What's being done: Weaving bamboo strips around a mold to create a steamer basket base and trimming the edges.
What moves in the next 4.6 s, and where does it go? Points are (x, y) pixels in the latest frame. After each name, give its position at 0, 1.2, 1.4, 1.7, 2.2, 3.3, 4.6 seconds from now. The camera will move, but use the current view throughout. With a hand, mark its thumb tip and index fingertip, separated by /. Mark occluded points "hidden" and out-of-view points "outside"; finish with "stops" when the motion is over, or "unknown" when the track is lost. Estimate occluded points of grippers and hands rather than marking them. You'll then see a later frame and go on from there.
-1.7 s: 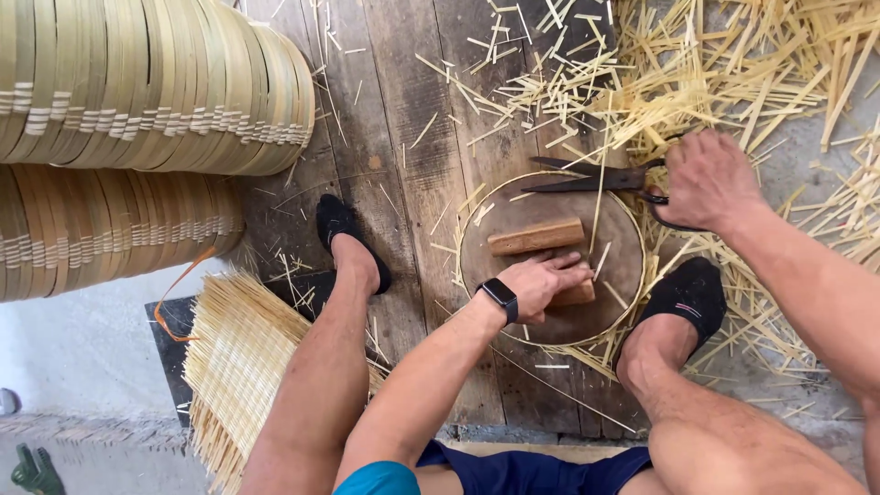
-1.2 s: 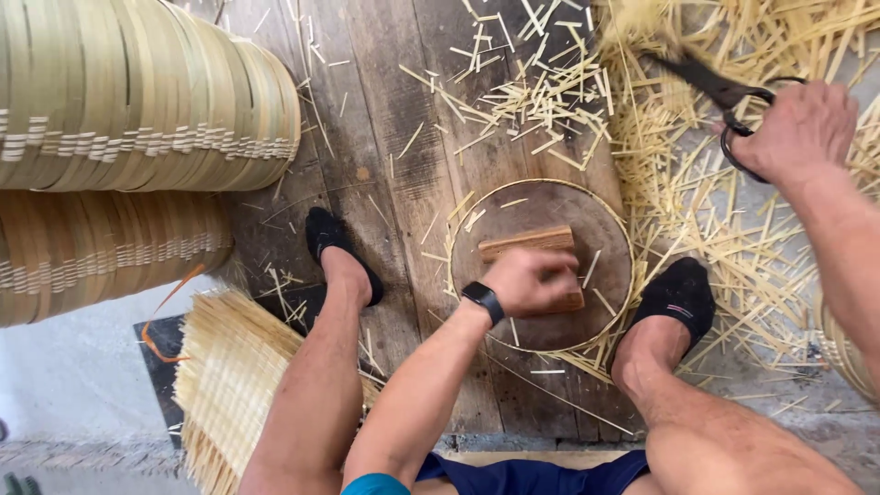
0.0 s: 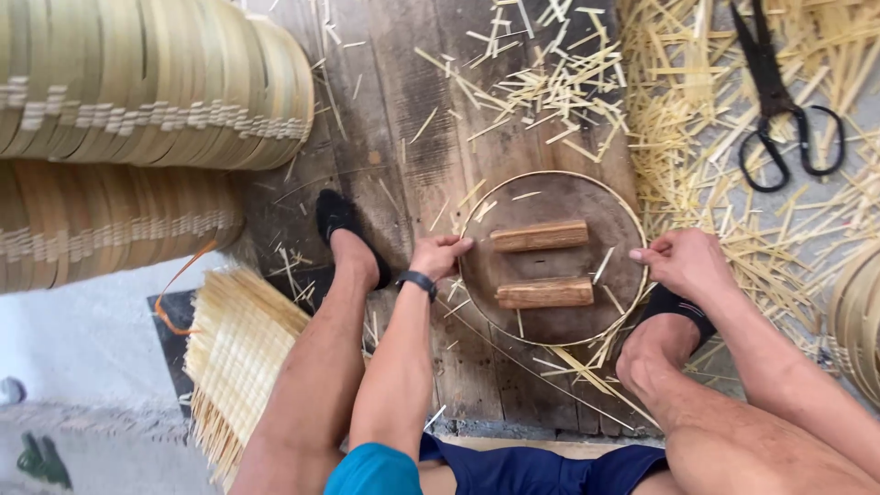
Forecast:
round wooden mold with two handles: (551, 258) (557, 201) (543, 183) (566, 160) (573, 194) (654, 274) (579, 181)
round woven bamboo tray: (551, 258) (557, 201) (544, 182) (545, 142) (562, 165) (457, 85) hidden
left hand: (466, 238)/(464, 240) (515, 266)/(508, 263) (495, 250)/(478, 227) (498, 249)/(477, 197) (526, 215)/(511, 179) (466, 163)/(469, 153) (273, 357)/(269, 357)
right hand: (631, 256)/(650, 254) (630, 241)/(637, 250) (634, 184)/(637, 182) (626, 159)/(583, 162) (562, 216)/(538, 203) (721, 295)/(687, 280) (621, 275)/(621, 288)

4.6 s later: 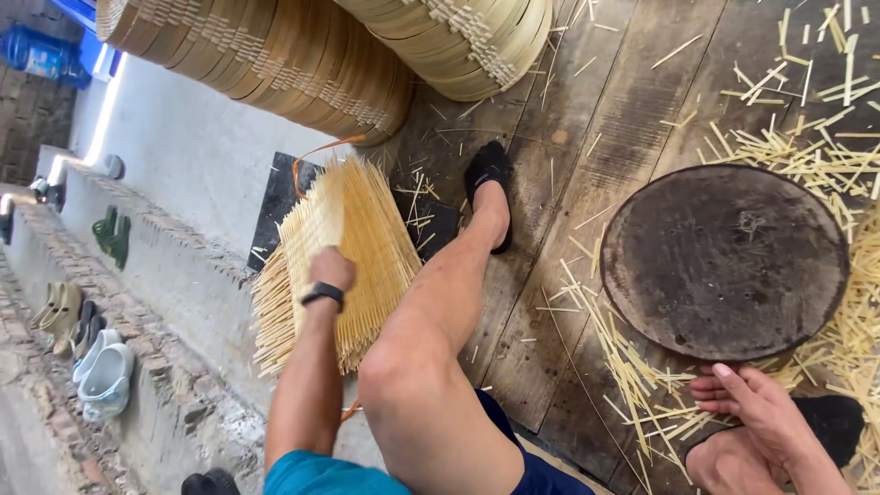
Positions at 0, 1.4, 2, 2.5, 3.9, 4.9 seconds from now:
woven bamboo mat: (323, 241) (725, 260) (734, 258) (721, 250) (750, 312) (750, 312)
thin bamboo hoop: hidden hidden hidden outside outside (804, 297)
left hand: (342, 259)/(336, 257) (589, 238)/(582, 229) (637, 345)/(706, 296) (645, 348)/(712, 290) (711, 189)/(706, 231) (631, 187)/(634, 217)
right hand: (721, 367)/(705, 379) (810, 323)/(814, 305) (813, 325)/(822, 306) outside outside outside

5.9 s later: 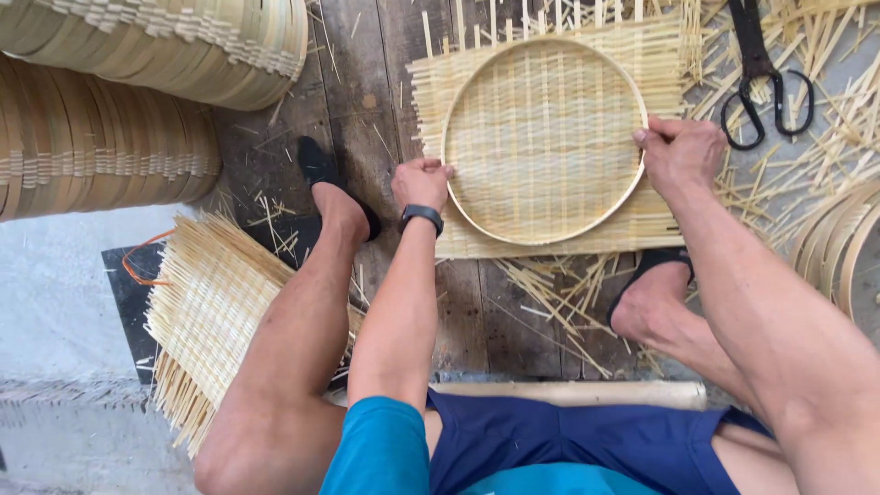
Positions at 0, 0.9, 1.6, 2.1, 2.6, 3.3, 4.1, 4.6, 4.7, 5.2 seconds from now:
woven bamboo mat: (546, 138) (546, 138) (543, 104) (552, 120) (543, 108) (546, 154) (537, 150) (537, 150) (537, 150) (546, 86)
thin bamboo hoop: (545, 142) (547, 143) (549, 142) (552, 149) (544, 137) (545, 163) (537, 150) (537, 150) (537, 150) (547, 92)
left hand: (449, 165)/(438, 161) (457, 176)/(450, 170) (616, 180)/(648, 157) (589, 118)/(615, 94) (535, 66)/(525, 72) (531, 69)/(515, 97) (428, 104)/(443, 109) (399, 144)/(407, 158) (429, 145)/(428, 152) (376, 116)/(403, 106)
right hand: (640, 132)/(652, 116) (649, 133)/(661, 124) (509, 253)/(513, 208) (511, 247)/(515, 196) (547, 75)/(547, 69) (599, 68)/(598, 113) (674, 55)/(671, 71) (804, 100)/(815, 113) (668, 162)/(673, 161) (703, 83)/(676, 93)

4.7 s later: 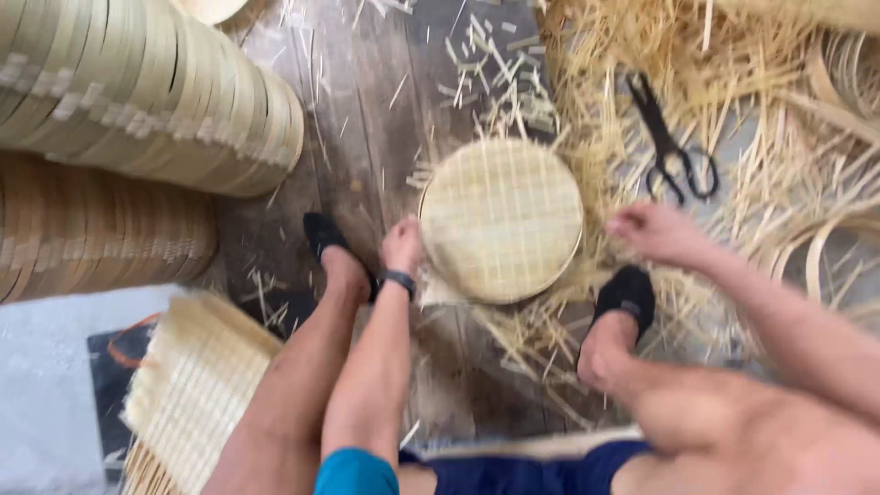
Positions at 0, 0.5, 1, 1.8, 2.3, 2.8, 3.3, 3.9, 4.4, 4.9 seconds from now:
black scissors: (665, 143) (665, 143) (665, 143) (668, 217) (609, 195) (588, 163) (584, 166) (587, 169) (581, 166) (578, 169)
round wooden mold with two handles: hidden hidden (519, 242) (504, 221) (513, 221) (514, 223) (519, 227) (508, 236) (515, 236) (515, 237)
woven bamboo mat: (500, 220) (505, 170) (519, 242) (504, 221) (513, 221) (514, 223) (519, 227) (508, 236) (515, 236) (515, 237)
thin bamboo hoop: (500, 220) (505, 174) hidden hidden hidden hidden hidden hidden hidden hidden
left hand: (410, 220)/(410, 227) (365, 198)/(388, 189) (448, 214)/(415, 213) (538, 235)/(479, 172) (547, 237)/(490, 174) (546, 242)/(493, 177) (540, 260)/(511, 179) (531, 258)/(506, 187) (551, 239)/(466, 209) (544, 262)/(489, 191)
right hand: (611, 225)/(616, 224) (623, 164)/(606, 171) (648, 206)/(632, 212) (651, 263)/(677, 260) (609, 233)/(641, 221) (606, 192)/(635, 180) (603, 196)/(629, 180) (602, 185)/(623, 185) (600, 195)/(625, 181) (597, 197)/(620, 178)

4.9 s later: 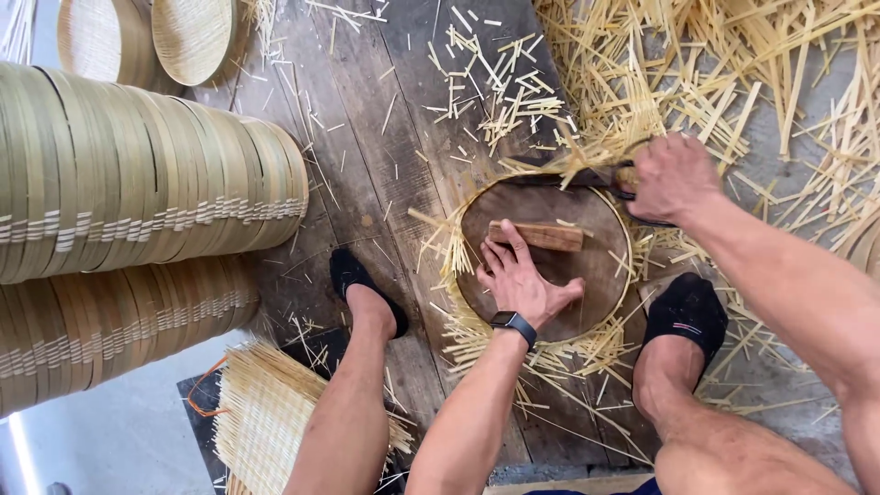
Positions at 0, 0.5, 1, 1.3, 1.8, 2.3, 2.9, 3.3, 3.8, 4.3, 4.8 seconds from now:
black scissors: (602, 179) (612, 179) (601, 181) (624, 184) (624, 181) (629, 186) (630, 183) (636, 174) (632, 183) (629, 183) (611, 187)
left hand: (577, 288)/(501, 219) (557, 310)/(525, 221) (585, 277)/(512, 227) (580, 286)/(521, 221) (573, 293)/(526, 222) (563, 303)/(536, 227) (549, 300)/(553, 241) (545, 301)/(539, 254) (567, 303)/(557, 282) (556, 314)/(548, 300) (532, 325)/(531, 315)
right hand: (640, 195)/(668, 166) (653, 194)/(678, 180) (628, 194)/(652, 163) (650, 205)/(672, 172) (646, 189)/(670, 176) (654, 189)/(681, 186) (651, 193)/(685, 174) (665, 184)/(688, 182) (668, 193)/(687, 189) (677, 202)/(705, 186) (657, 195)/(677, 192)

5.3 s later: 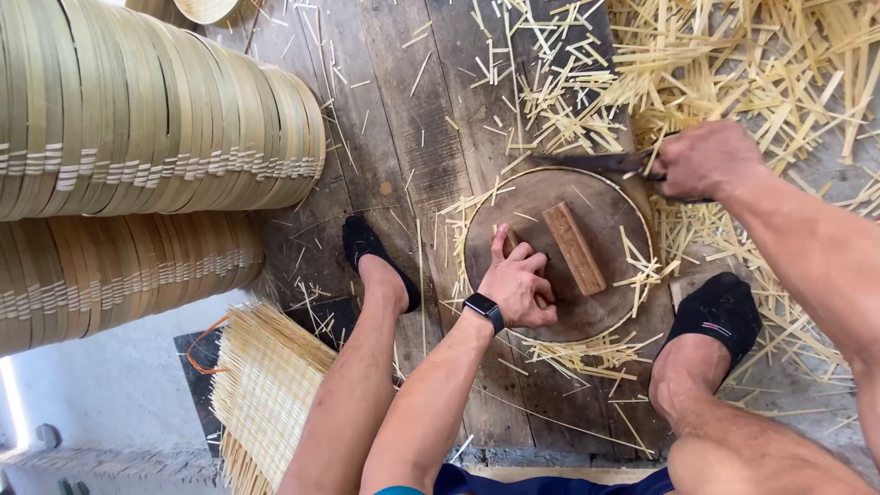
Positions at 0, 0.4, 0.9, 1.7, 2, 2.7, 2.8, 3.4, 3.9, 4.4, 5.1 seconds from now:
black scissors: (626, 164) (754, 140) (741, 164) stops
round wooden mold with two handles: (557, 256) (557, 254) (564, 255) (557, 255) (559, 257) (562, 251) (562, 251) (613, 214) (619, 233) (681, 295) (588, 219)
woven bamboo mat: (557, 256) (557, 254) (567, 253) (558, 255) (560, 257) (561, 253) (561, 254) (600, 187) (579, 197) (540, 230) outside
left hand: (549, 314)/(545, 304) (536, 185)/(527, 173) (578, 166)/(561, 167) (465, 241)/(465, 240) (468, 241)/(464, 245) (521, 317)/(536, 317) (518, 315)/(535, 314) (572, 272)/(523, 208) (517, 217)/(511, 184) (506, 290)/(517, 287) (356, 303)/(326, 290)
right hand: (670, 173)/(692, 164) (757, 180)/(825, 139) (637, 239)/(649, 244) (687, 221)/(688, 218) (639, 277)/(661, 269) (642, 274)/(648, 277) (643, 274)/(648, 278) (606, 230)/(603, 202) (644, 256)/(628, 229) (745, 314)/(720, 294) (681, 235)/(638, 229)

